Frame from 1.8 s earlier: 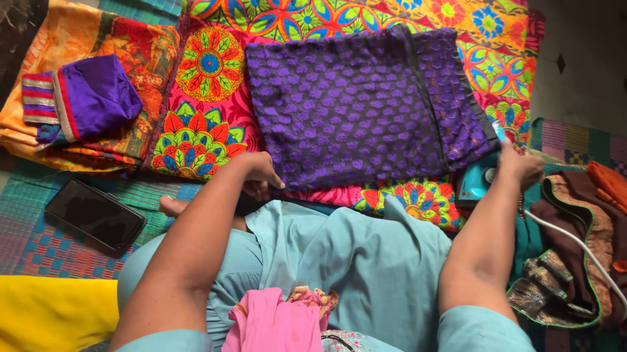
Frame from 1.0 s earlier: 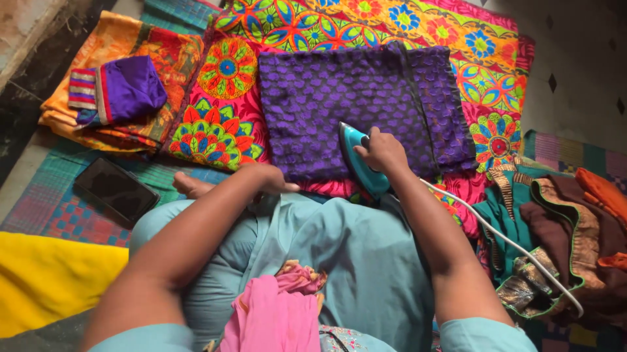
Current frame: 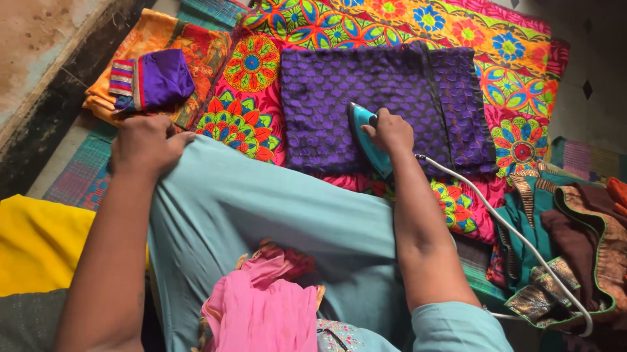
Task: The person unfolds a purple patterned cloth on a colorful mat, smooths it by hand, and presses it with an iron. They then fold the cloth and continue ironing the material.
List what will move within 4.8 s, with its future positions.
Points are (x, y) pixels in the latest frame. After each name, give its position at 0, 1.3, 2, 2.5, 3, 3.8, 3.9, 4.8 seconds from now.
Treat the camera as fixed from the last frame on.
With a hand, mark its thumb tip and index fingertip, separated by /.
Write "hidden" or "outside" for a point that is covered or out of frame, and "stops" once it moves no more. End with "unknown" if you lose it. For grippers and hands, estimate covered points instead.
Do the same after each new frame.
teal electric iron: (373, 140) (365, 99) (357, 111) (352, 144) (331, 86) (335, 163) (337, 165) (344, 80)
left hand: (194, 136)/(173, 133) (303, 157)/(305, 155) (298, 160)/(303, 158) (299, 156)/(302, 156) (302, 143)/(303, 139) (286, 122)/(281, 116) (287, 123)/(281, 117) (289, 127)/(286, 122)
right hand: (362, 128)/(382, 121) (352, 84)/(376, 82) (344, 103)/(368, 94) (337, 136)/(361, 131) (316, 74)/(337, 71) (324, 166)/(339, 149) (326, 172)/(340, 154) (332, 69)/(357, 59)

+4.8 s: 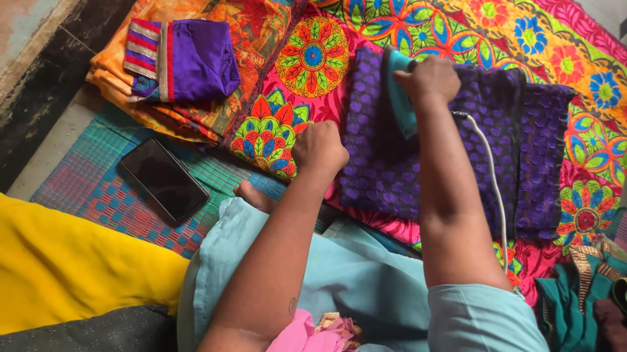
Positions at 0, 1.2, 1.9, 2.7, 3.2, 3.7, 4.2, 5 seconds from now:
teal electric iron: (405, 92) (446, 152) (484, 149) (509, 205) (406, 205) (470, 210) (475, 207) (482, 224)
purple and black patterned cloth: (455, 146) (455, 146) (455, 146) (433, 158) (390, 156) (393, 148) stops
left hand: (335, 150)/(330, 140) (356, 176)/(355, 154) (353, 178)/(357, 157) (344, 164)/(361, 128) (317, 171)/(316, 143) (324, 197)/(334, 152) (321, 197)/(330, 153) unknown
right hand: (395, 75)/(429, 71) (434, 136)/(466, 138) (478, 129)/(514, 136) (514, 190)/(533, 213) (394, 196)/(424, 194) (461, 190)/(491, 200) (465, 195)/(499, 206) (476, 210)/(506, 218)

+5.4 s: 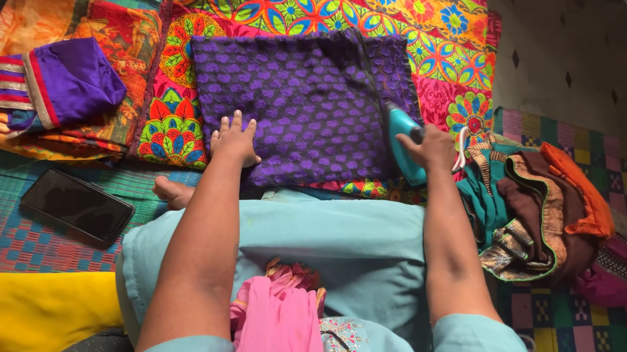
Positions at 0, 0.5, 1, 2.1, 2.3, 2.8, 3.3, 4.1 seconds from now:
teal electric iron: (407, 144) (377, 135) (366, 83) (409, 152) (406, 141) (404, 79) (412, 72) (433, 155)
left hand: (259, 162)/(254, 119) (263, 162)/(254, 123) (267, 160)/(257, 123) (276, 158)/(267, 123) (276, 158)/(266, 124) (274, 155)/(265, 118) (271, 153)/(263, 114) (270, 161)/(261, 124)
right hand: (397, 139)/(424, 139) (366, 127)/(391, 122) (355, 69)/(381, 65) (397, 139)/(424, 139) (396, 128)/(423, 130) (398, 62)/(425, 63) (408, 51)/(437, 56) (428, 137)/(455, 148)

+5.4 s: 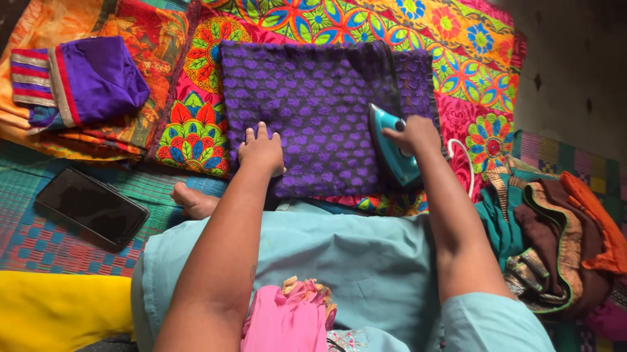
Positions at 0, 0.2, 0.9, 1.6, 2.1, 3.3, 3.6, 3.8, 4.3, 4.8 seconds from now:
teal electric iron: (395, 145) (403, 177) (380, 111) (374, 129) (373, 161) (366, 146) (369, 146) (367, 140) (368, 138) (375, 130)
purple and black patterned cloth: (331, 119) (331, 119) (331, 119) (331, 119) (331, 119) (319, 126) (316, 127) (314, 123) (334, 116) (328, 120)
left hand: (284, 171)/(276, 133) (282, 171)/(275, 137) (287, 170)/(277, 137) (285, 166)/(275, 129) (295, 157)/(268, 117) (383, 46)/(393, 41) (386, 53)/(387, 45) (390, 52)/(389, 45) (418, 32)/(416, 31) (404, 32)/(412, 29)
right hand: (383, 133)/(412, 131) (392, 167)/(417, 166) (370, 93)/(396, 92) (364, 118)/(391, 112) (367, 152)/(393, 150) (361, 128)/(382, 127) (361, 129)/(383, 126) (363, 125)/(386, 123) (365, 124)/(387, 123) (376, 119)/(400, 111)

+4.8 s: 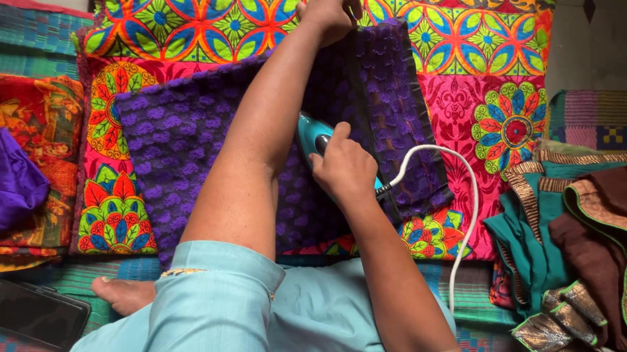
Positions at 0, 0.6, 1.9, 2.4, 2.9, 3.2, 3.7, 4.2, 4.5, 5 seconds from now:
teal electric iron: (333, 154) (319, 158) (407, 185) (340, 190) (348, 188) (348, 188) (348, 188) (345, 191) (339, 172) (349, 111)
purple and black patterned cloth: (284, 149) (286, 168) (279, 183) (280, 185) (284, 181) (285, 180) (278, 181) (264, 190) stops
left hand: (346, 21)/(357, 14) (213, 140)/(206, 114) (177, 121)/(166, 116) (175, 124)/(171, 121) (155, 126)/(152, 124) (152, 119)/(153, 126) (153, 117)/(133, 121) (231, 132)/(223, 106) (237, 137)/(231, 112) (235, 140)/(225, 114)
right hand: (313, 155)/(341, 138) (306, 160)/(329, 143) (385, 176)/(419, 167) (313, 168)/(335, 155) (353, 89)/(347, 65) (373, 80)/(378, 70) (357, 78)/(361, 38) (292, 193)/(318, 173) (290, 172)/(309, 153) (300, 98)/(319, 91)

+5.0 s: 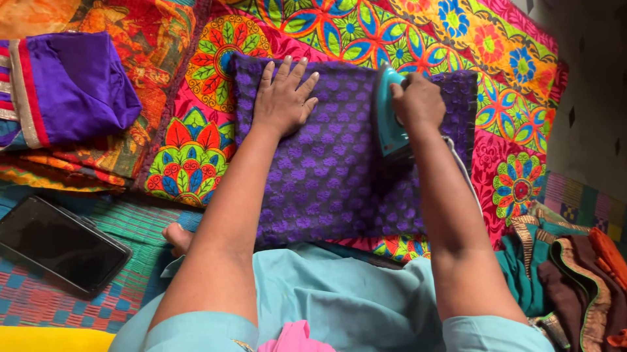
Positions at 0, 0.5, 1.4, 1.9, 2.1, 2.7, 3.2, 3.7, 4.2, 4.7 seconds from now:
teal electric iron: (396, 111) (414, 122) (419, 168) (389, 199) (382, 195) (394, 142) (388, 90) (388, 162) (363, 158) (343, 83)
left hand: (317, 101)/(316, 74) (315, 101)/(314, 73) (287, 109)/(266, 66) (243, 156)/(227, 114) (257, 188)/(241, 147) (274, 171)/(247, 137) (273, 168)/(246, 134) (265, 165)/(235, 123) (268, 164)/(239, 137) (266, 165)/(247, 146)
right hand: (391, 85)/(404, 85) (416, 98)/(432, 97) (423, 156)/(437, 140) (395, 210)/(401, 189) (387, 202)/(403, 180) (398, 128)/(428, 116) (391, 70)/(418, 57) (388, 159)/(409, 141) (361, 150)/(384, 142) (338, 62)/(361, 49)

